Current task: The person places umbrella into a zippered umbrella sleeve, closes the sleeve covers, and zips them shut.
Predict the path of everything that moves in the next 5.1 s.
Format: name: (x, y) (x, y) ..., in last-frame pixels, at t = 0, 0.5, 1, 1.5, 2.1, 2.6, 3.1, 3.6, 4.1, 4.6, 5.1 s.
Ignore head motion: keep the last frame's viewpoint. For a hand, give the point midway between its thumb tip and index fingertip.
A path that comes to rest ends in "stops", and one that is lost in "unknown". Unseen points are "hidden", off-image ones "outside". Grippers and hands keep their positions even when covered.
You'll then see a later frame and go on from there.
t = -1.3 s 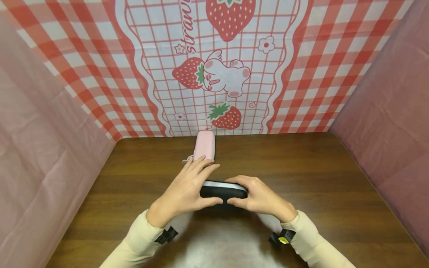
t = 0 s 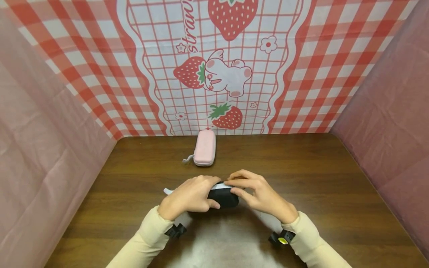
left hand: (226, 194) (223, 196) (224, 198) (223, 196) (222, 197) (220, 198) (220, 198) (222, 202) (224, 199) (219, 197) (222, 189)

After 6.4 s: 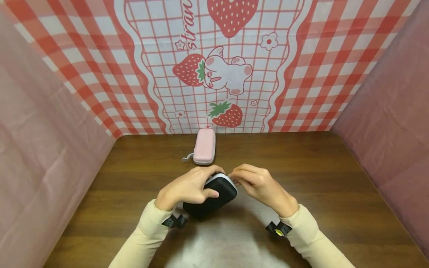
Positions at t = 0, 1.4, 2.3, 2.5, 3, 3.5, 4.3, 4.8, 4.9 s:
black zippered umbrella case: (210, 195) (209, 195) (210, 193) (211, 192) (211, 191) (210, 190) (217, 189) (226, 191) (226, 192)
left hand: (225, 183) (223, 182) (221, 179) (220, 178) (219, 176) (217, 172) (220, 170) (226, 172) (226, 171)
right hand: (236, 179) (236, 180) (240, 181) (240, 179) (240, 179) (239, 178) (240, 172) (242, 168) (243, 168)

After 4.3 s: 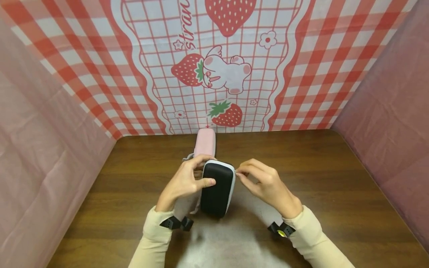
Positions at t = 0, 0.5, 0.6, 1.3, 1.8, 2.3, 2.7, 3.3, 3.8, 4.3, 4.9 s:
black zippered umbrella case: (217, 189) (226, 191) (226, 192) (226, 195) (226, 198) (222, 197) (221, 197) (220, 194) (225, 191) (226, 197) (224, 199)

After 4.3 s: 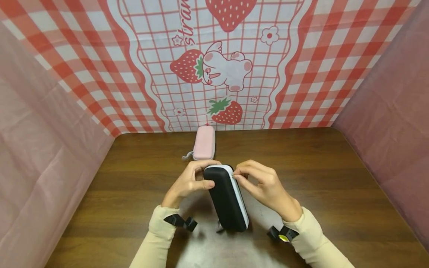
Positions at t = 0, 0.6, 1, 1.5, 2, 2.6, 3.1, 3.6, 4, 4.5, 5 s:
black zippered umbrella case: (227, 197) (224, 199) (221, 198) (220, 196) (218, 196) (218, 195) (217, 194) (215, 191) (214, 190) (213, 187) (214, 183)
left hand: (223, 174) (222, 174) (220, 172) (218, 171) (216, 171) (216, 170) (215, 169) (212, 165) (212, 165) (208, 163) (206, 160)
right hand: (238, 176) (237, 176) (237, 177) (236, 178) (236, 181) (235, 185) (234, 186) (233, 186) (233, 187) (233, 188) (229, 180)

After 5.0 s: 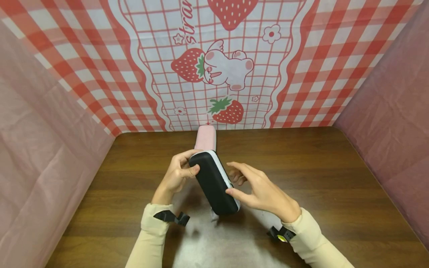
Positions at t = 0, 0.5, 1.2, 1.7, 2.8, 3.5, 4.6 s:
black zippered umbrella case: (215, 182) (220, 176) (220, 180) (223, 184) (223, 170) (224, 162) (226, 171)
left hand: (208, 159) (211, 157) (215, 167) (221, 176) (215, 151) (231, 162) (232, 168)
right hand: (230, 179) (233, 179) (232, 182) (231, 184) (236, 172) (239, 165) (246, 168)

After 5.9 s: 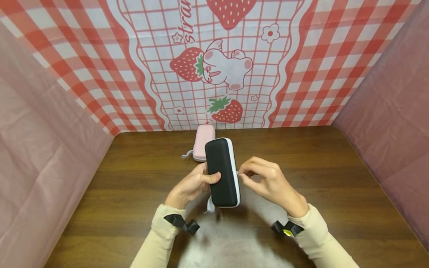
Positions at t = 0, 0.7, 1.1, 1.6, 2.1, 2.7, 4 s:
black zippered umbrella case: (223, 173) (220, 169) (215, 173) (213, 174) (212, 173) (211, 171) (209, 168)
left hand: (229, 171) (223, 173) (217, 173) (216, 174) (215, 172) (214, 170) (211, 166)
right hand: (245, 175) (243, 172) (240, 176) (239, 179) (238, 181) stops

